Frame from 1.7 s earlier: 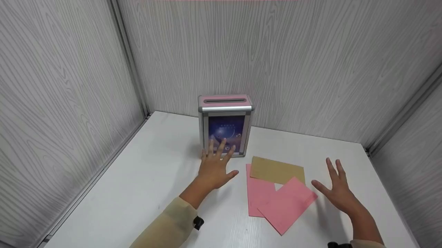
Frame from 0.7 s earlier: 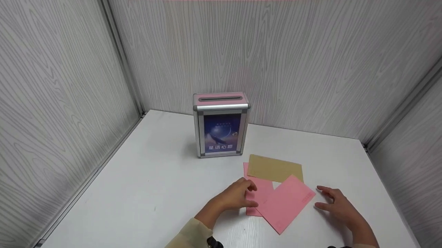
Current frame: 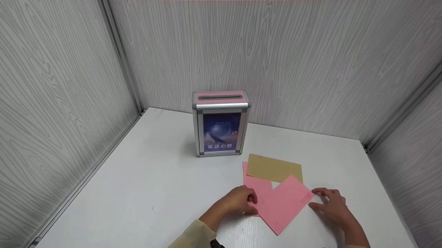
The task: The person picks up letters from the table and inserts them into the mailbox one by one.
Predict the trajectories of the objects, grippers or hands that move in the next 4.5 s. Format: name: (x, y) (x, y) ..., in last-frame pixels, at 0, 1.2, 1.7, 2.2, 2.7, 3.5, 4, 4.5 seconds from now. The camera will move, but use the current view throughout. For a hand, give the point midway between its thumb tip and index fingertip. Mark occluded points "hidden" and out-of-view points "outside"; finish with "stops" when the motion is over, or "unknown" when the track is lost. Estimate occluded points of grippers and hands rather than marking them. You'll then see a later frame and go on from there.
pink envelope: (284, 204) (287, 201) (288, 197) (287, 187) (281, 180) (268, 177) (260, 178) (259, 160)
left hand: (253, 205) (253, 203) (254, 203) (253, 199) (248, 193) (250, 175) (249, 156) (244, 143)
right hand: (307, 194) (311, 184) (313, 177) (314, 168) (307, 158) (291, 150) (281, 150) (271, 155)

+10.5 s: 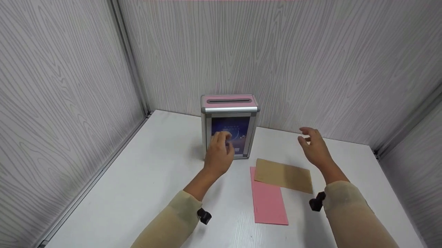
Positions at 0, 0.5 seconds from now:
left hand: (229, 137) (241, 158)
right hand: (296, 129) (312, 151)

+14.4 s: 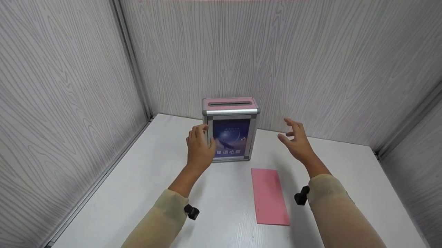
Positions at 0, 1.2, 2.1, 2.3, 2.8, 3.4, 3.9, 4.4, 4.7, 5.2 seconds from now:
left hand: (208, 129) (246, 185) (251, 208) (251, 206) (249, 202) stops
right hand: (278, 123) (272, 168) (272, 174) (272, 174) (273, 173) (273, 173) (279, 172) (278, 172) (278, 173) (277, 169)

